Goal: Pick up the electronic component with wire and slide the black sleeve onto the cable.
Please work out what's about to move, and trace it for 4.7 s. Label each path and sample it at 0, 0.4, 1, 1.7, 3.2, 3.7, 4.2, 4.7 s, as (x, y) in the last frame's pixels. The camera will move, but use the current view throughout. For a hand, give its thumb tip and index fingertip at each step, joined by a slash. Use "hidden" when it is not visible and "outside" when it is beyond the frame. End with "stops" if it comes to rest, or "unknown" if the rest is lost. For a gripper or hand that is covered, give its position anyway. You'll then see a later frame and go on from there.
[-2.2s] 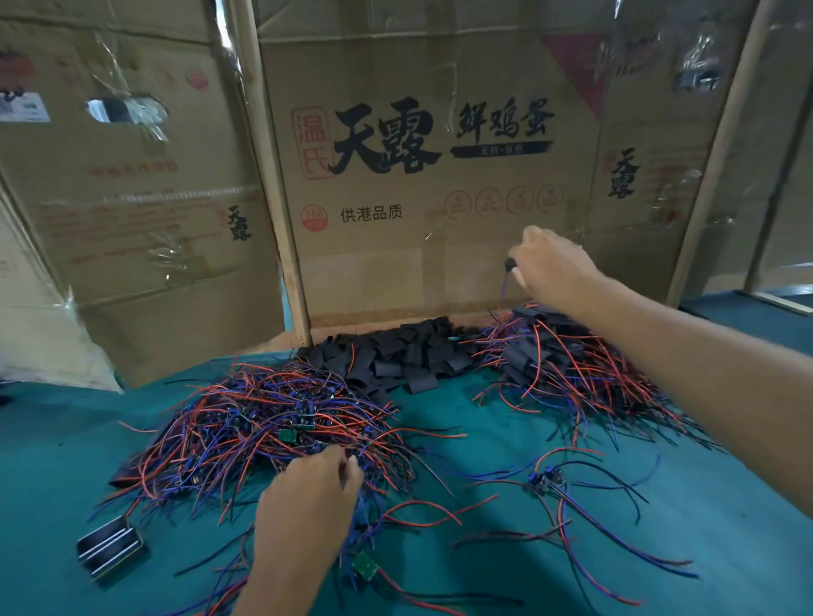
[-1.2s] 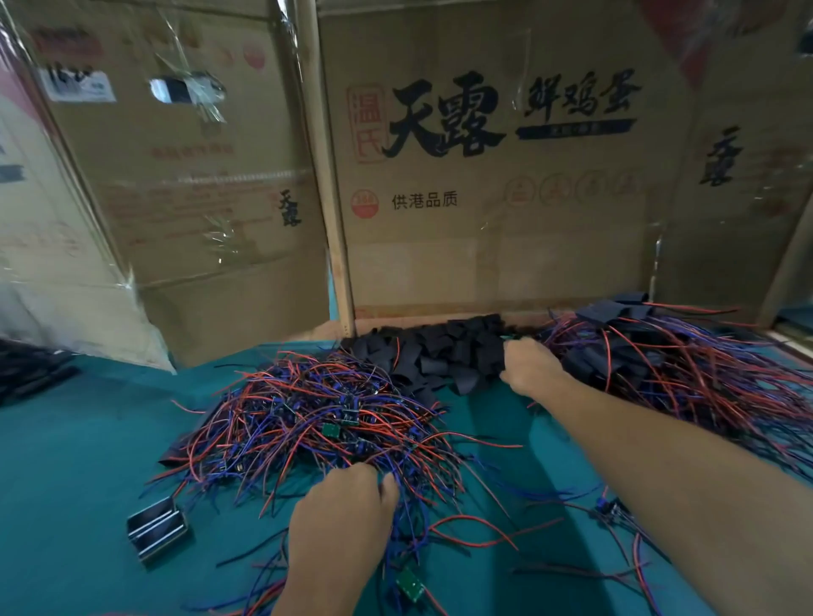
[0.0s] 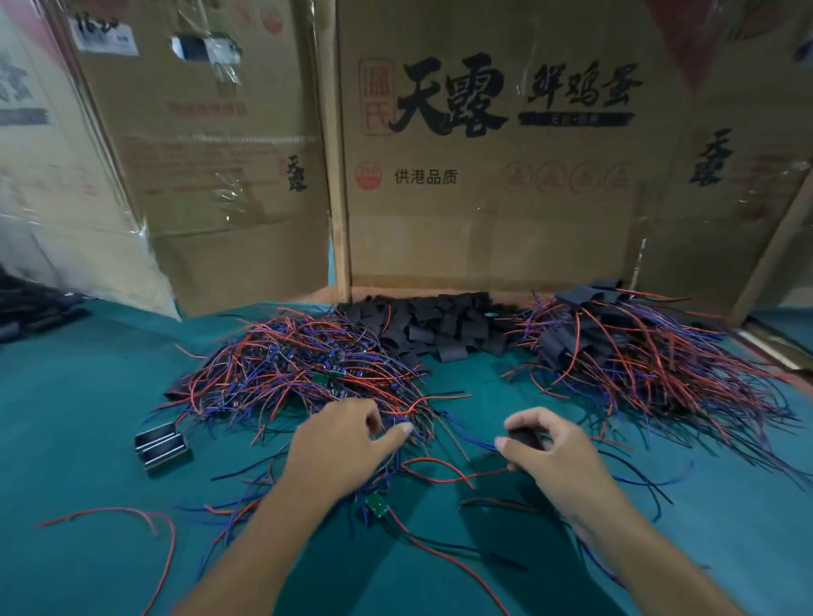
black sleeve: (525, 441) (492, 467) (481, 469) (483, 469) (542, 381) (478, 418) stops
small circuit board with wires: hidden (402, 431) (394, 427) (362, 402) (365, 358) (437, 410) (444, 410) (443, 416)
left hand: (412, 418)/(375, 437) (432, 421)/(403, 416) (421, 412)/(381, 441) (382, 390)/(370, 402) (382, 349)/(382, 361) (447, 414)/(452, 401) (449, 402)/(446, 400) (443, 398)/(437, 405)
right hand: (494, 445)/(505, 435) (468, 482)/(465, 428) (462, 468)/(480, 454) (464, 467)/(478, 452) (536, 395)/(554, 358) (480, 429)/(484, 390) (484, 428)/(481, 390) (478, 429)/(475, 394)

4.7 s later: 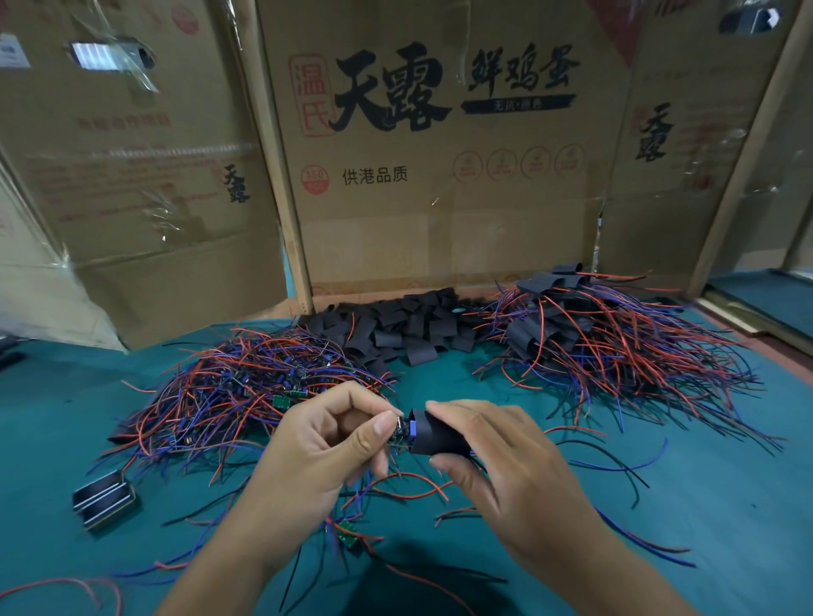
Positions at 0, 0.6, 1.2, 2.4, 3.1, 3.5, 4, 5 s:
black sleeve: (437, 433) (437, 432) (435, 451) (559, 272) stops
small circuit board with wires: (405, 429) (414, 429) (428, 449) (559, 272) stops
black sleeve: hidden hidden hidden hidden (438, 324) (471, 435) (480, 438) (450, 444)
small circuit board with wires: hidden hidden hidden hidden (253, 419) (269, 413) (290, 405) (303, 352)
left hand: (394, 416)/(392, 423) (403, 428)/(396, 422) (416, 442)/(400, 438) (275, 410)/(270, 424) (264, 409)/(259, 425) (312, 443)/(276, 458) (309, 393)/(297, 404) (331, 363)/(302, 315)
right hand: (438, 444)/(435, 404) (439, 446)/(433, 404) (434, 464)/(425, 429) (437, 325)/(444, 322) (425, 334)/(430, 314) (462, 437)/(450, 428) (477, 420)/(466, 428) (435, 470)/(439, 443)

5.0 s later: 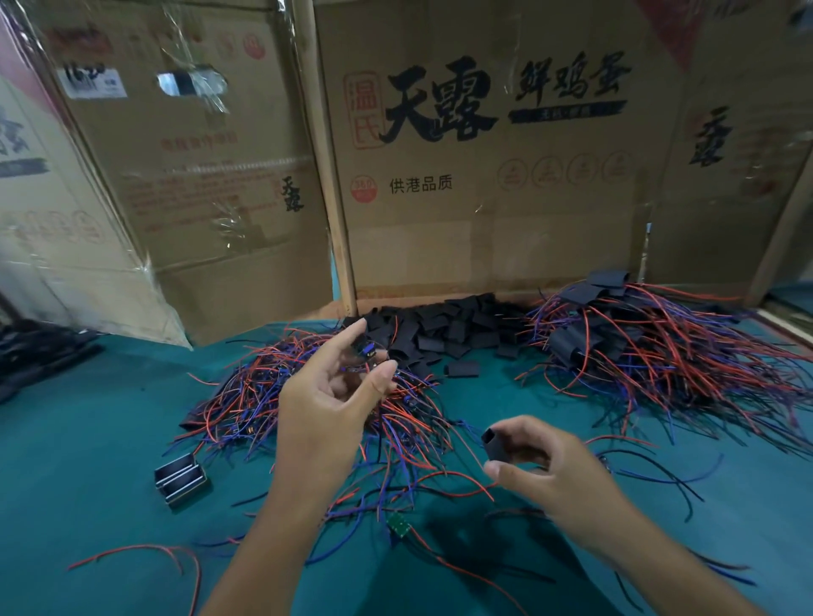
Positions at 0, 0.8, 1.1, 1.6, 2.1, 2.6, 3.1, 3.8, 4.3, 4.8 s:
black sleeve: (499, 446) (471, 469) (458, 483) (437, 495) (503, 459) (509, 463) (524, 427) (523, 421) stops
small circuit board with wires: (367, 352) (358, 345) (357, 352) (368, 354) (404, 367) (402, 368) (452, 384) (495, 405) stops
left hand: (393, 363)/(366, 317) (384, 344)/(358, 331) (386, 348)/(357, 342) (399, 352)/(371, 348) (417, 362)/(415, 356) (411, 364)/(409, 360) (460, 388)/(463, 374) (487, 409)/(499, 393) stops
right hand: (484, 470)/(489, 444) (473, 488)/(456, 452) (452, 510)/(444, 467) (412, 518)/(440, 481) (472, 448)/(483, 441) (466, 456)/(473, 440) (515, 436)/(514, 412) (497, 443)/(503, 418) (501, 437)/(510, 434) (497, 434)/(503, 427)

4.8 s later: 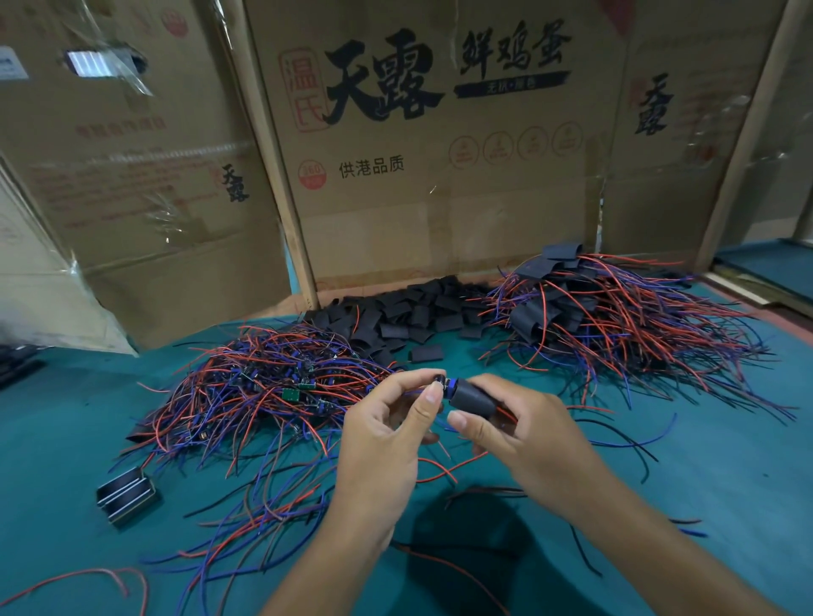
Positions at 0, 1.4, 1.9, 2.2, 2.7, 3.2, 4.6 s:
black sleeve: (473, 399) (470, 407) (560, 238) stops
small circuit board with wires: (446, 386) (460, 404) (560, 238) stops
left hand: (437, 389)/(444, 371) (446, 396)/(461, 398) (418, 390)/(406, 367) (387, 391)/(385, 394) (361, 392)/(359, 412) (364, 398)/(359, 421) (327, 384)/(323, 371)
right hand: (447, 415)/(455, 408) (455, 413)/(474, 415) (542, 231)/(557, 239) (554, 213)/(580, 215) (430, 324)/(441, 319) (470, 337)/(482, 344) (471, 404)/(454, 419)

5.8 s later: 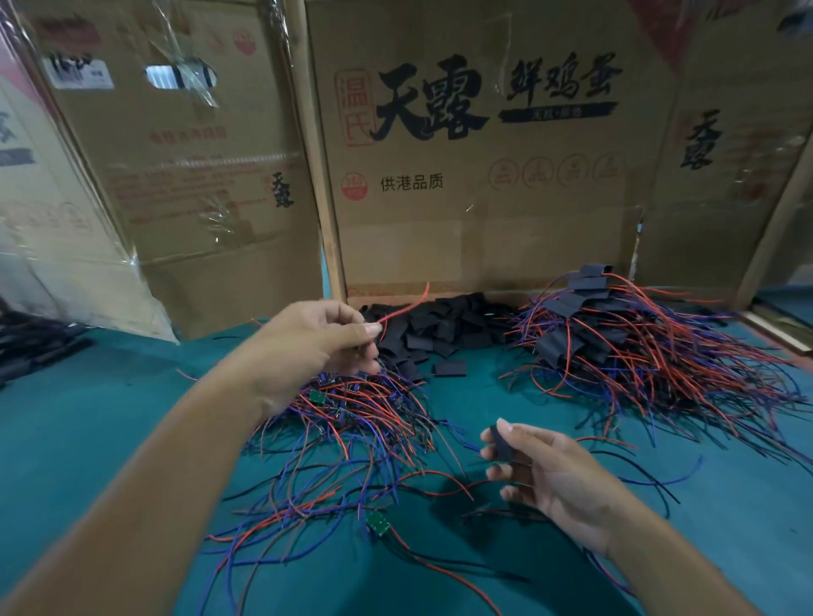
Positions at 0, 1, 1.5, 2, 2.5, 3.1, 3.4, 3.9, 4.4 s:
black sleeve: (503, 443) (486, 453) (507, 416) (487, 429) (507, 411) (549, 383) (532, 402) (534, 398) (533, 393)
small circuit board with wires: (360, 338) (352, 384) (403, 420) (397, 410) (428, 444) (402, 413) (400, 412) (408, 421) (413, 432)
left hand: (381, 332)/(367, 335) (350, 361)/(375, 364) (419, 408)/(418, 439) (423, 400)/(421, 428) (463, 435)/(459, 442) (436, 402)/(441, 413) (433, 397)/(438, 407) (437, 409)/(444, 412) (445, 418)/(450, 422)
right hand: (498, 426)/(481, 441) (473, 470)/(476, 455) (497, 432)/(497, 411) (484, 451)/(474, 423) (508, 408)/(487, 401) (545, 393)/(536, 376) (519, 424)/(524, 395) (518, 411)/(529, 387) (528, 410)/(532, 369)

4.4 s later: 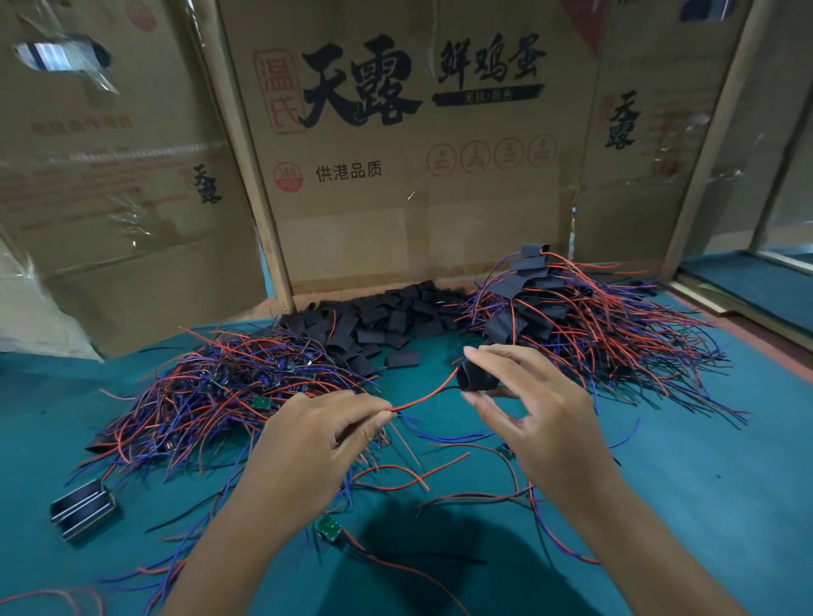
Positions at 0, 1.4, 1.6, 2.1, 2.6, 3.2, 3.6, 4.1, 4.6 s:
black sleeve: (476, 373) (432, 438) (450, 421) (444, 428) stops
small circuit board with wires: (356, 427) (380, 445) (370, 441) (379, 434) (406, 428) (413, 431) (419, 426) (423, 420) (432, 425)
left hand: (387, 409)/(395, 412) (406, 443)/(413, 422) (393, 448)/(395, 423) (402, 449)/(403, 433) (401, 445)/(408, 426) (410, 445)/(417, 427) (411, 439)/(414, 422) (411, 428)/(415, 414) (415, 429)/(418, 436)
right hand: (473, 391)/(473, 349) (418, 452)/(414, 428) (433, 432)/(436, 414) (431, 444)/(430, 421) (428, 440)/(428, 411) (426, 446)/(424, 415) stops

